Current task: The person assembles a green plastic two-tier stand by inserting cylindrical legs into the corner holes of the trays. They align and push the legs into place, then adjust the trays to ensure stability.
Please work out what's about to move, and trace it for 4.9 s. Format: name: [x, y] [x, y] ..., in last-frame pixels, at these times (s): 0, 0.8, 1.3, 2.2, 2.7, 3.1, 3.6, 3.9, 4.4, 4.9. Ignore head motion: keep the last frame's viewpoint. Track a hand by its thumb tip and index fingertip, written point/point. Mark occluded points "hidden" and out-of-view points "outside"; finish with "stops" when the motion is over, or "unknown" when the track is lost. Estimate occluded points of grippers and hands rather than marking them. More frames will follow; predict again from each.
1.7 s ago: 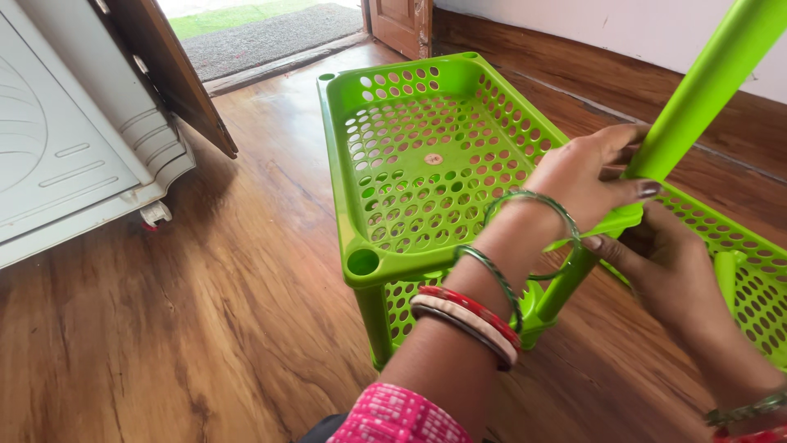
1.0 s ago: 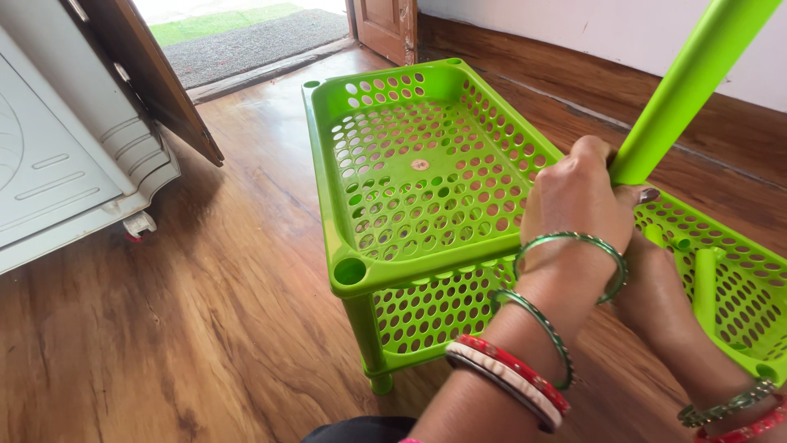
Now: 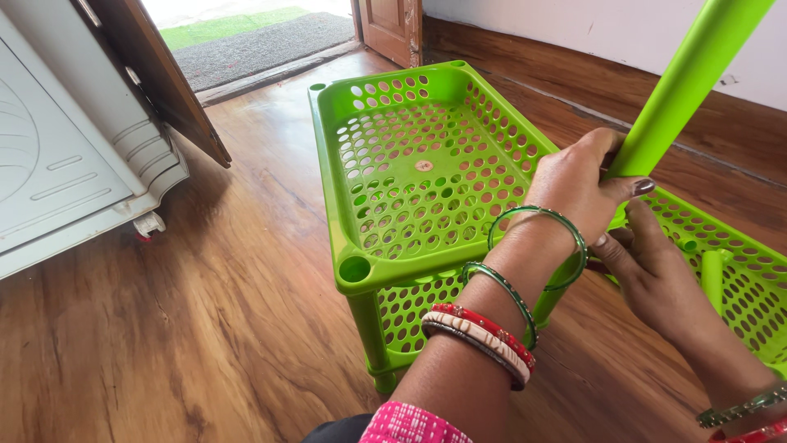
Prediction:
left hand: [650, 181]/[630, 144] [656, 183]/[614, 145] [639, 176]/[629, 145] [646, 182]/[627, 142] [647, 184]/[606, 157] [592, 119]/[584, 129] [597, 112]/[573, 114] [601, 113]/[575, 114] [605, 119]/[590, 129] [618, 194]/[616, 138]
right hand: [599, 236]/[605, 204] [608, 239]/[610, 197] [596, 235]/[604, 211] [594, 236]/[608, 205] [609, 241]/[619, 188] [613, 167]/[645, 119] [642, 112]/[657, 156] [645, 112]/[621, 137] [712, 42]/[651, 149] [633, 185]/[598, 171]

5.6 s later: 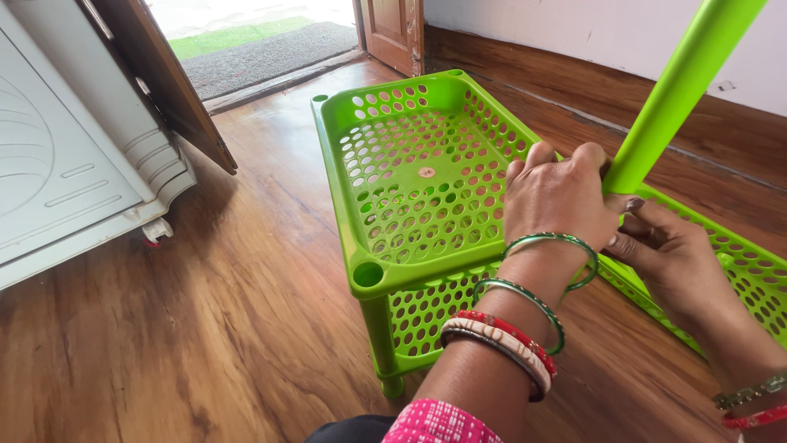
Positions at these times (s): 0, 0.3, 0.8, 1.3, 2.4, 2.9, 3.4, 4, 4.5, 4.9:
green plastic cylindrical leg: [674, 94] [669, 95] [663, 96] [666, 100] [662, 100] [662, 100] [659, 101] [664, 102] stops
left hand: [634, 202]/[600, 173] [632, 200]/[613, 154] [630, 199]/[597, 169] [636, 195]/[614, 166] [643, 185]/[603, 158] [633, 181]/[628, 136] [655, 183]/[598, 154] [632, 179]/[618, 149] [652, 181]/[606, 130] [643, 184]/[634, 146]

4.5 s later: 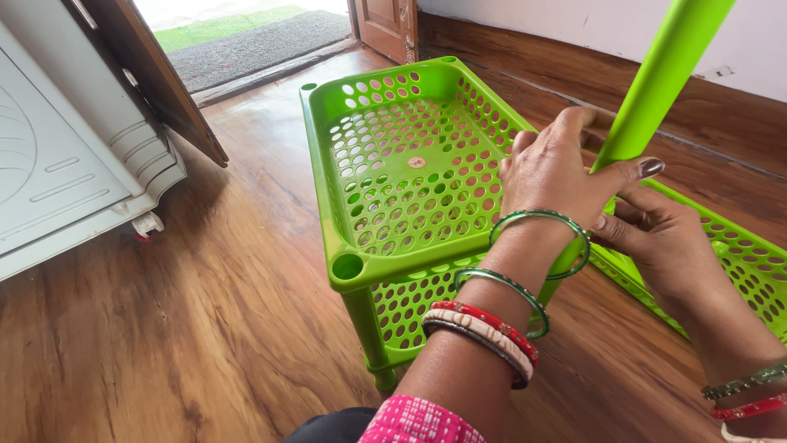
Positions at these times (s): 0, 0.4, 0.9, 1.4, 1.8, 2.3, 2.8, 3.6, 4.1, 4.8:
left hand: [643, 165]/[598, 113] [635, 169]/[627, 130] [650, 178]/[591, 152] [614, 174]/[615, 133] [636, 170]/[610, 131] [632, 170]/[620, 138] [640, 173]/[628, 129] [644, 174]/[626, 120] [639, 176]/[608, 141] [644, 174]/[610, 143]

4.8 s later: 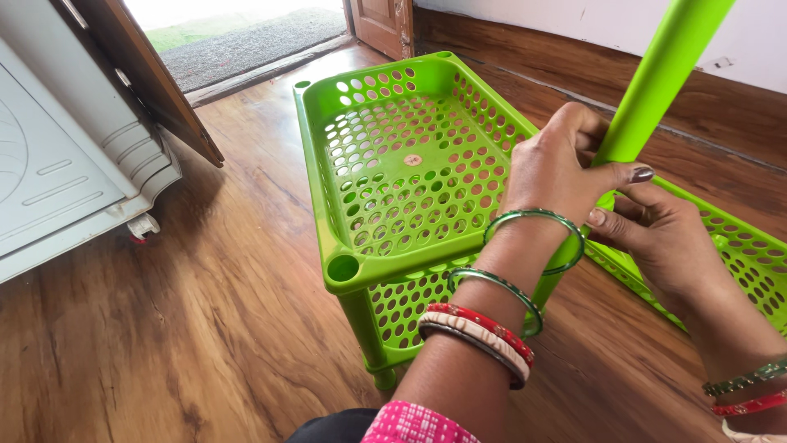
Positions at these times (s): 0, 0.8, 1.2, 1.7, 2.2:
green plastic cylindrical leg: [654, 86] [652, 78] [658, 74] [664, 73] [666, 72]
left hand: [641, 169]/[606, 138] [633, 163]/[611, 130] [647, 170]/[602, 128] [629, 169]/[622, 132] [643, 179]/[586, 149]

